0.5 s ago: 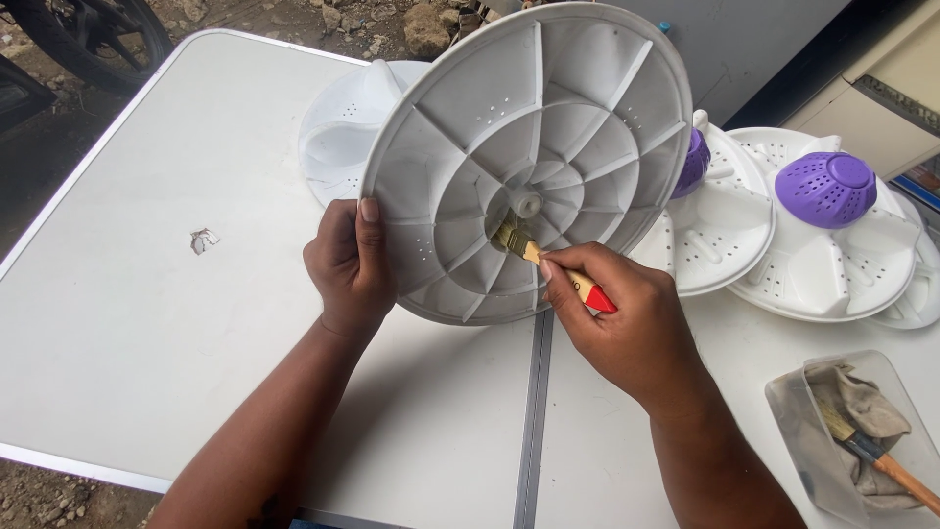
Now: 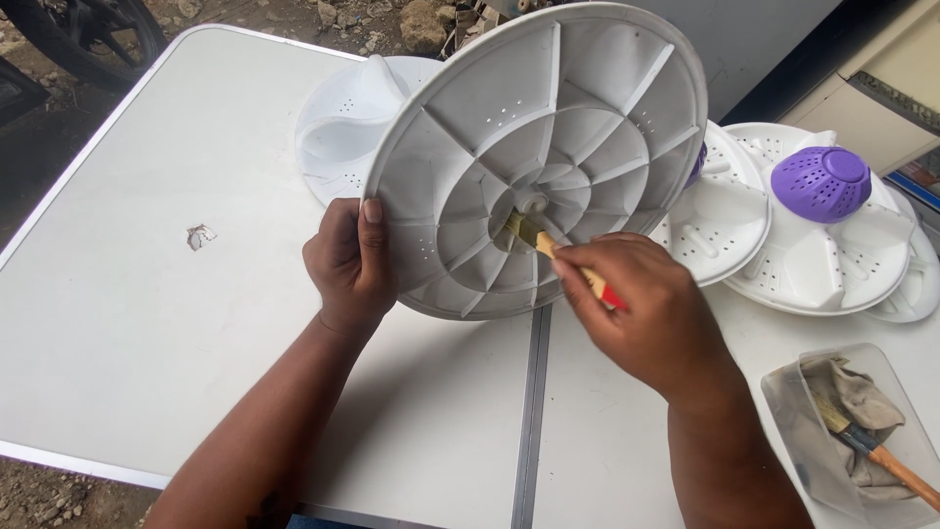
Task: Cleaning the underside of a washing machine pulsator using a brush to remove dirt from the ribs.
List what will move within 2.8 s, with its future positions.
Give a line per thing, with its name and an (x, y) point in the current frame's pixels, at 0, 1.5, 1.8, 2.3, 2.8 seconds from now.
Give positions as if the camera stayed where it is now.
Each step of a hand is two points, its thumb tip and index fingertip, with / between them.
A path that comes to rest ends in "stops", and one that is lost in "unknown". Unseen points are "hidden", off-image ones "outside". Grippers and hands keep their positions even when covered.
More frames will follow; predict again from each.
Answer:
wooden paintbrush with red tip: (567, 260) (580, 289) (588, 285) (649, 281) (586, 273)
right hand: (562, 270)/(565, 259) (575, 312)/(569, 292) (590, 312)/(586, 294) (651, 300)/(642, 282) (577, 296)/(567, 273)

